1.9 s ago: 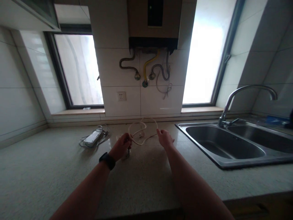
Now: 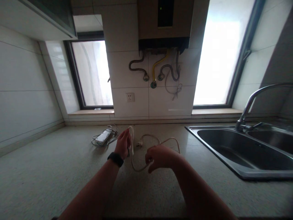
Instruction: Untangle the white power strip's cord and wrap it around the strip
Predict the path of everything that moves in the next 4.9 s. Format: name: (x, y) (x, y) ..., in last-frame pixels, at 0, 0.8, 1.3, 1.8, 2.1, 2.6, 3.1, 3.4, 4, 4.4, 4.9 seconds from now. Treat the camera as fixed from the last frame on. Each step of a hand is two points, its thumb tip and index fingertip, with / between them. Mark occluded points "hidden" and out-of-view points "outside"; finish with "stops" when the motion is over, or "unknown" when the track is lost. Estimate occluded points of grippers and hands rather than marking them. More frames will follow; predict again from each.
left hand: (129, 129)/(127, 137) (128, 129)/(127, 138) (126, 127)/(123, 137) (137, 138)/(140, 150) (146, 145)/(145, 139) (145, 159)/(146, 153) (136, 143)/(139, 142) (129, 130)/(129, 129) (105, 127)/(106, 126) (108, 129)/(112, 129) (122, 130)/(120, 124)
right hand: (149, 171)/(147, 165) (180, 118)/(179, 119) (181, 119)/(185, 122) (185, 119)/(181, 121) (183, 118)/(176, 119) (175, 124)/(170, 120) (176, 125)/(170, 124) (168, 134)/(166, 136) (171, 140)/(173, 141) unknown

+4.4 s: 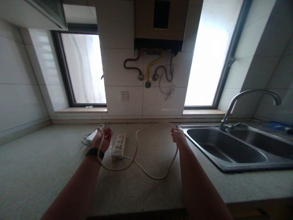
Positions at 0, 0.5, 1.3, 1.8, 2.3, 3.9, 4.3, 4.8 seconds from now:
white power strip with cord: (119, 146) (119, 147) (119, 146) (119, 146) (119, 147) (122, 143) (125, 140) (128, 140)
left hand: (101, 127)/(105, 127) (115, 129)/(114, 123) (110, 125)/(111, 121) (120, 138)/(121, 133) (112, 152)/(124, 142) (130, 135)/(129, 129) (133, 136)/(129, 129) (131, 134)/(126, 129)

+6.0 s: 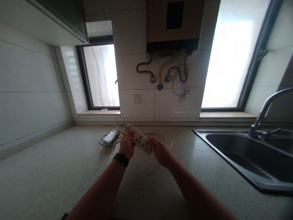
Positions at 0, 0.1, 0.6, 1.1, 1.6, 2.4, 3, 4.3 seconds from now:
white power strip with cord: (139, 139) (139, 139) (138, 138) (139, 136) (141, 136) (144, 134) (145, 134) (143, 137)
left hand: (133, 130)/(129, 131) (133, 130)/(129, 131) (132, 130)/(129, 130) (130, 129)/(128, 129) (132, 129)/(131, 128) (138, 133)/(136, 128) (139, 133)/(136, 130) (139, 135)/(136, 134)
right hand: (149, 142)/(146, 143) (149, 142)/(146, 143) (151, 142)/(148, 142) (151, 142)/(151, 137) (150, 142)/(150, 140) (155, 138)/(155, 137) (155, 137)/(155, 138) (151, 145)/(153, 146)

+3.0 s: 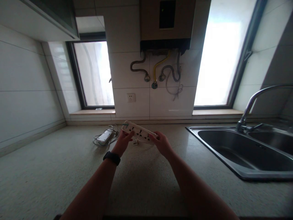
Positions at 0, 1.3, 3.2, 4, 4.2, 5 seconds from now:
white power strip with cord: (139, 133) (138, 135) (144, 154) (145, 152) (144, 151) (143, 150)
left hand: (134, 132)/(131, 128) (134, 133)/(130, 132) (150, 142)/(153, 145) (153, 145)/(152, 146) (151, 141)/(151, 143) (149, 145)/(150, 142)
right hand: (149, 135)/(150, 136) (145, 143)/(148, 144) (154, 138)/(154, 141) (156, 134)/(161, 139) (155, 133)/(162, 138) (160, 140)/(160, 147)

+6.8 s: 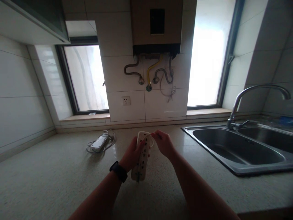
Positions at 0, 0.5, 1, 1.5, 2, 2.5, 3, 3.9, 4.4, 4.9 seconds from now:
white power strip with cord: (141, 156) (139, 152) (141, 160) (141, 173) (138, 183) (139, 173) (145, 144) (144, 153) (145, 153) (148, 146)
left hand: (145, 141)/(145, 139) (140, 139)/(140, 138) (143, 144)/(145, 141) (145, 157)/(153, 156) (142, 163)/(153, 169) (143, 149)/(152, 167) (140, 138)/(140, 137) (147, 154)/(149, 143) (148, 154)/(150, 145) (151, 159)/(147, 136)
right hand: (151, 134)/(156, 140) (149, 139)/(155, 148) (155, 145)/(157, 152) (164, 163)/(144, 142) (162, 174)/(148, 156) (157, 164)/(147, 148) (148, 139)/(151, 135) (150, 146)/(148, 137) (151, 156)/(146, 139) (145, 147)/(145, 140)

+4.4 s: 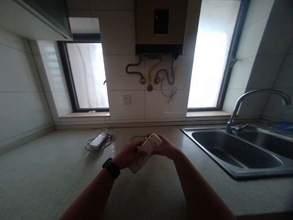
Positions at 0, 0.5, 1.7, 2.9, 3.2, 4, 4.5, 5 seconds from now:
white power strip with cord: (144, 153) (147, 146) (136, 158) (132, 155) (135, 154) (138, 152) (138, 156) (137, 165)
left hand: (147, 154)/(149, 145) (150, 159)/(146, 136) (143, 158)/(149, 140) (134, 147)/(145, 148) (137, 145)/(145, 140) (146, 146)/(144, 132) (145, 149)/(146, 136) (141, 163)/(150, 149)
right hand: (150, 155)/(146, 139) (145, 146)/(145, 139) (152, 152)/(146, 139) (145, 144)/(146, 128) (148, 140)/(146, 127) (146, 139)/(143, 131) (149, 142)/(151, 123) (157, 162)/(145, 136)

